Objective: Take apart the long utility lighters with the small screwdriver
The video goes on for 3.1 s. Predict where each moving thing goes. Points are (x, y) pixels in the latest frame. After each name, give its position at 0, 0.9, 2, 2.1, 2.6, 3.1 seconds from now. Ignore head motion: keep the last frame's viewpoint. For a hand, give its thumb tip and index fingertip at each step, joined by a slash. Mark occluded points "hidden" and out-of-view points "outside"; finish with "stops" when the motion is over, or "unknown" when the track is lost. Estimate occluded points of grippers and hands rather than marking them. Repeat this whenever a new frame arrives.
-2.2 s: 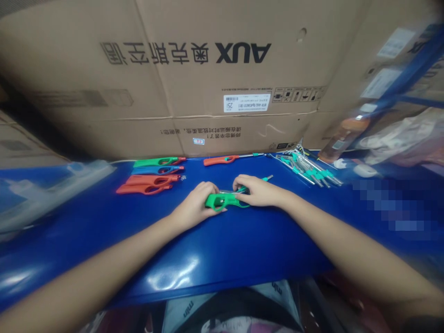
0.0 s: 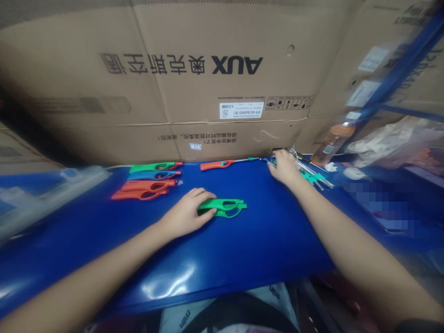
green lighter casing half: (221, 204) (211, 209) (152, 166) stops
green lighter casing half: (223, 211) (211, 213) (151, 168) stops
orange utility lighter: (221, 165) (214, 172) (233, 188) (234, 186) (227, 201) (230, 212)
left hand: (216, 209)/(219, 201) (202, 216)/(206, 207) (146, 170)/(147, 161) (152, 168)/(155, 160) (217, 211)/(222, 197) (222, 219)/(223, 213)
right hand: (268, 163)/(270, 154) (235, 178)/(230, 177) (239, 197)/(241, 190) (238, 195)/(240, 186) (235, 208)/(237, 196) (235, 225)/(238, 210)

